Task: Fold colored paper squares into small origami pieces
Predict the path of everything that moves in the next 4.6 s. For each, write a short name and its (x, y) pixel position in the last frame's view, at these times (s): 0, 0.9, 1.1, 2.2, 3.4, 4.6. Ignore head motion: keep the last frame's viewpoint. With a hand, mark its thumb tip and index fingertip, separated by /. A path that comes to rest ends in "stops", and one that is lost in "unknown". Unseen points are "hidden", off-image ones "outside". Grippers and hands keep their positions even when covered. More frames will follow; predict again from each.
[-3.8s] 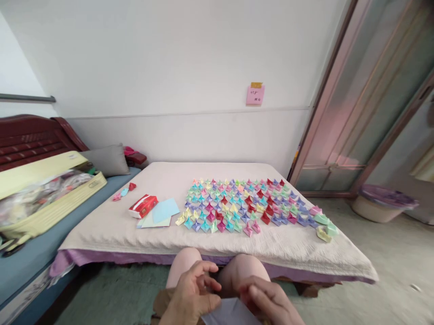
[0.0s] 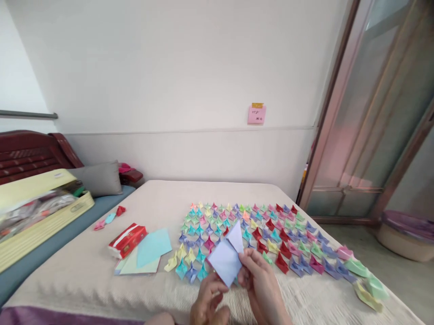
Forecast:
lavender origami paper: (227, 255) (232, 231) (233, 232) (226, 233) (227, 237) (231, 241)
left hand: (230, 288)/(225, 284) (227, 233)/(225, 231) (225, 233)/(220, 228) (229, 236)/(230, 236) (224, 236)/(226, 237) (231, 243)/(229, 246)
right hand: (239, 250)/(244, 261) (237, 235)/(241, 243) (235, 237)/(242, 244) (230, 240)/(232, 237) (239, 243)/(233, 239) (233, 243)/(236, 251)

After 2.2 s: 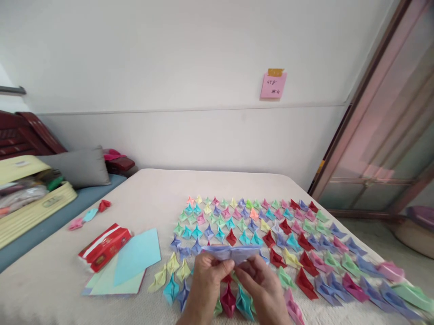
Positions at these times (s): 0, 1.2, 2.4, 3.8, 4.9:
lavender origami paper: (231, 253) (232, 260) (238, 268) (240, 261) (248, 262)
left hand: (236, 260)/(238, 258) (228, 258)/(231, 260) (238, 271)/(237, 278) (227, 256)/(229, 254) (235, 260)/(237, 260)
right hand: (237, 264)/(239, 258) (251, 271)/(243, 266) (242, 271)/(247, 283) (254, 260)/(252, 268) (260, 252)/(259, 256)

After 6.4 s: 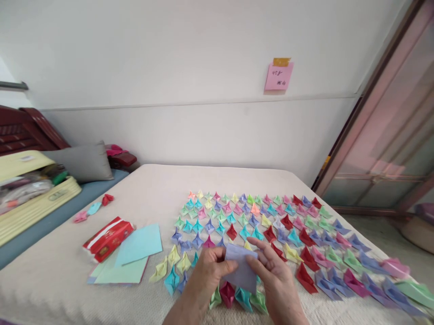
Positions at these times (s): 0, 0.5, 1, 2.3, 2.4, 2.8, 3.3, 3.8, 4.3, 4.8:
lavender origami paper: (241, 266) (237, 257) (237, 257) (240, 262) (240, 262) (240, 259) (240, 258) (238, 253) (236, 248) (245, 251)
left hand: (240, 259)/(242, 259) (233, 262)/(228, 240) (230, 261)/(230, 262) (231, 261)/(237, 261) (230, 261)/(237, 263) (227, 261)/(241, 266) (237, 265)/(235, 263) (239, 261)/(227, 236) (238, 256)/(225, 232) (241, 263)/(234, 239)
right hand: (247, 252)/(247, 239) (242, 264)/(241, 241) (245, 264)/(241, 238) (244, 265)/(241, 263) (246, 268)/(242, 264) (250, 261)/(243, 261) (249, 263)/(241, 261) (250, 256)/(245, 236) (255, 248)/(245, 242) (240, 256)/(242, 250)

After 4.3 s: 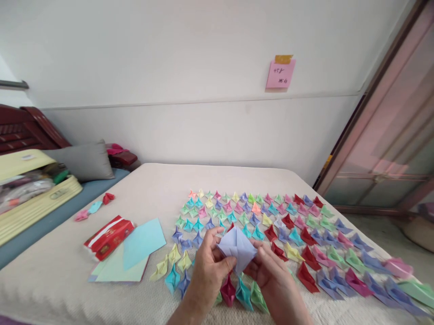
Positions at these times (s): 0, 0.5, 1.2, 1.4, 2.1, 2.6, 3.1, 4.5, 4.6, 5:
lavender origami paper: (237, 247) (246, 250) (244, 253) (243, 252) (237, 252) (238, 252) (237, 254) (242, 253) (241, 253) (239, 255)
left hand: (240, 255)/(226, 230) (242, 262)/(235, 238) (234, 248)/(229, 236) (241, 254)/(235, 255) (235, 253)/(233, 258) (235, 251)/(232, 264) (232, 256)/(228, 260) (243, 264)/(234, 237) (243, 265)/(238, 241) (240, 263)/(234, 236)
right hand: (256, 247)/(246, 241) (241, 255)/(243, 249) (239, 255)/(243, 253) (238, 256)/(239, 253) (242, 254)/(239, 256) (246, 250)/(247, 260) (245, 253)/(252, 259) (242, 256)/(249, 242) (243, 256)/(249, 242) (238, 259)/(245, 245)

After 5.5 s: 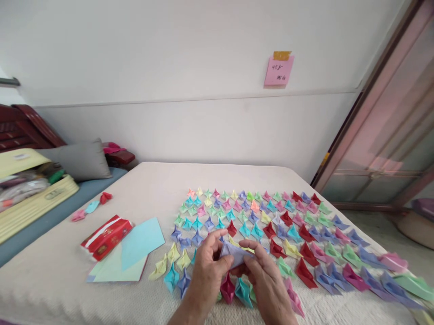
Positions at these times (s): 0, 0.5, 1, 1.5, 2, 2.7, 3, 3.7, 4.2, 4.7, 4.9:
lavender origami paper: (235, 254) (234, 253) (234, 257) (238, 252) (239, 251) (245, 247) (246, 256) (241, 263) (240, 263) (238, 259) (238, 258)
left hand: (234, 255)/(229, 232) (233, 255)/(228, 233) (227, 245)/(223, 231) (229, 245)/(228, 231) (228, 249)/(231, 234) (233, 255)/(241, 253) (237, 251)/(241, 248) (236, 254)/(236, 262) (238, 259)/(232, 264) (238, 261)/(231, 261) (235, 265)/(232, 259)
right hand: (244, 251)/(241, 244) (233, 257)/(240, 240) (239, 252)/(247, 240) (241, 250)/(247, 252) (243, 250)/(247, 256) (246, 251)/(247, 248) (247, 257)/(247, 255) (245, 258)/(244, 257) (242, 261)/(244, 253) (241, 257)/(245, 258) (241, 258)/(248, 260)

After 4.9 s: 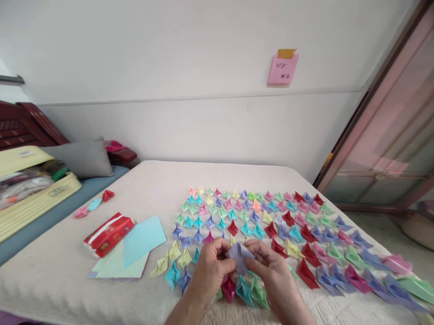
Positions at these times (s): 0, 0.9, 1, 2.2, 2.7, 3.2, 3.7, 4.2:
left hand: (237, 264)/(233, 258) (235, 258)/(237, 262) (236, 259)/(236, 264) (239, 264)/(238, 265) (240, 262)/(239, 265) (236, 250)/(233, 247) (236, 252)/(232, 244) (235, 252)/(231, 242)
right hand: (243, 257)/(250, 259) (247, 262)/(249, 265) (248, 262)/(252, 269) (248, 253)/(255, 251) stops

